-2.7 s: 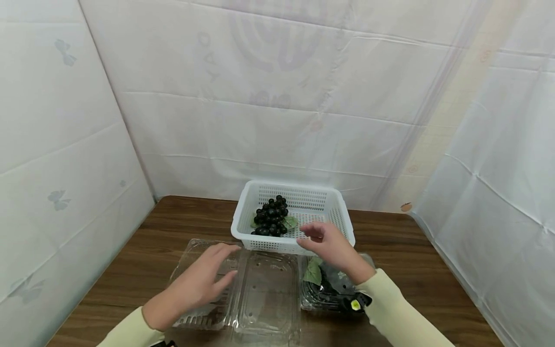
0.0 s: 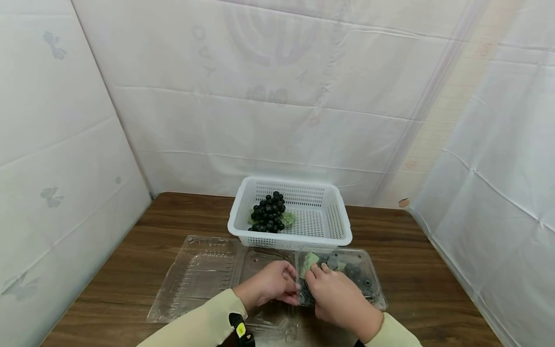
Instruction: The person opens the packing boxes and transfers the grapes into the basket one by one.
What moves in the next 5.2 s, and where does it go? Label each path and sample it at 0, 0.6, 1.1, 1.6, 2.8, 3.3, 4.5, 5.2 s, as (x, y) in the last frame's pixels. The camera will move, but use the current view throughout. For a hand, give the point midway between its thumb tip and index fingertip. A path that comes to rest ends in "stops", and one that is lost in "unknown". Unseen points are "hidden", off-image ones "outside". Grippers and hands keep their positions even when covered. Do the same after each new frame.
left hand: (292, 285) (294, 286) (292, 284) (293, 285) (293, 285) (293, 286) (295, 290) (296, 298)
right hand: (306, 291) (303, 290) (304, 291) (302, 288) (350, 293) (356, 292) (361, 283) (367, 250)

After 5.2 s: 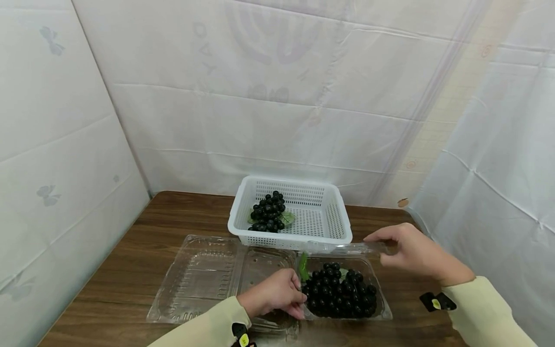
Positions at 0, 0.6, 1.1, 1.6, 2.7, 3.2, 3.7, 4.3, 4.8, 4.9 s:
clear plastic clamshell box: (343, 283) (346, 282) (354, 283) (367, 283) (394, 274) (396, 269) (398, 264) (400, 267) (395, 272) (395, 273)
bunch of black grapes with green leaves: (339, 291) (341, 296) (349, 300) (365, 301) (394, 295) (394, 291) (393, 286) (389, 289) (380, 290) (379, 291)
left hand: (297, 298) (300, 303) (310, 306) (327, 309) (356, 303) (354, 290) (351, 276) (347, 273) (340, 262) (338, 261)
right hand: (367, 250) (370, 238) (376, 234) (386, 231) (411, 220) (414, 215) (420, 215) (434, 229) (439, 245) (439, 247)

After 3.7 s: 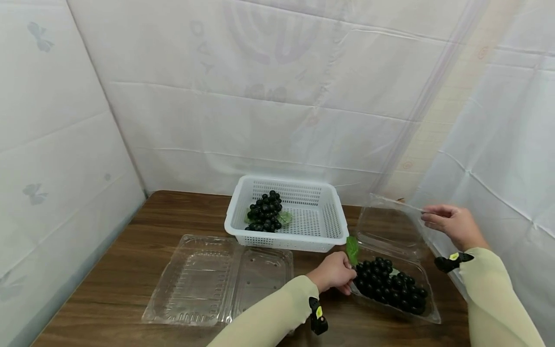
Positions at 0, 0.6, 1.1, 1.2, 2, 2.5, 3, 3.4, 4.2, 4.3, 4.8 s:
clear plastic clamshell box: (395, 263) (396, 267) (392, 271) (391, 272) (386, 283) (384, 285) (384, 285) (384, 286) (382, 287) (382, 288) (372, 291)
bunch of black grapes with green leaves: (389, 285) (385, 288) (377, 289) (375, 290) (366, 288) (364, 288) (364, 288) (364, 288) (364, 289) (363, 290) (351, 293)
left hand: (347, 275) (344, 272) (336, 262) (335, 261) (326, 256) (326, 259) (328, 268) (332, 274) (332, 273) (330, 273) (320, 273)
right hand: (417, 215) (430, 229) (435, 244) (435, 247) (439, 283) unknown

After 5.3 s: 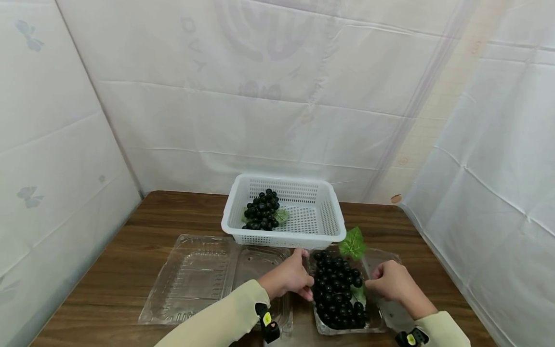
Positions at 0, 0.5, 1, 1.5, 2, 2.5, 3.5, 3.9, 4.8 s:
clear plastic clamshell box: (359, 290) (350, 291) stops
bunch of black grapes with green leaves: (337, 289) (328, 289) (323, 288) stops
left hand: (306, 270) (298, 268) (292, 266) stops
right hand: (365, 288) (357, 290) (351, 289) (349, 287) (343, 274) (334, 276) (322, 276) (318, 274) (318, 269)

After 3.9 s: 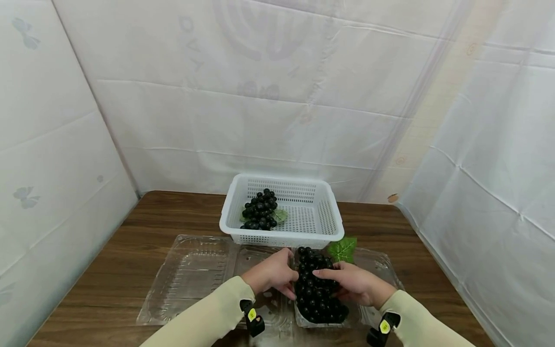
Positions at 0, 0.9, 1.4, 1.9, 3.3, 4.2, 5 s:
bunch of black grapes with green leaves: (319, 286) (318, 286) (318, 285) (317, 286) (319, 283) (326, 276) (325, 253)
right hand: (317, 273) (316, 269) (313, 267) (309, 267) (320, 262) (312, 259) (311, 240)

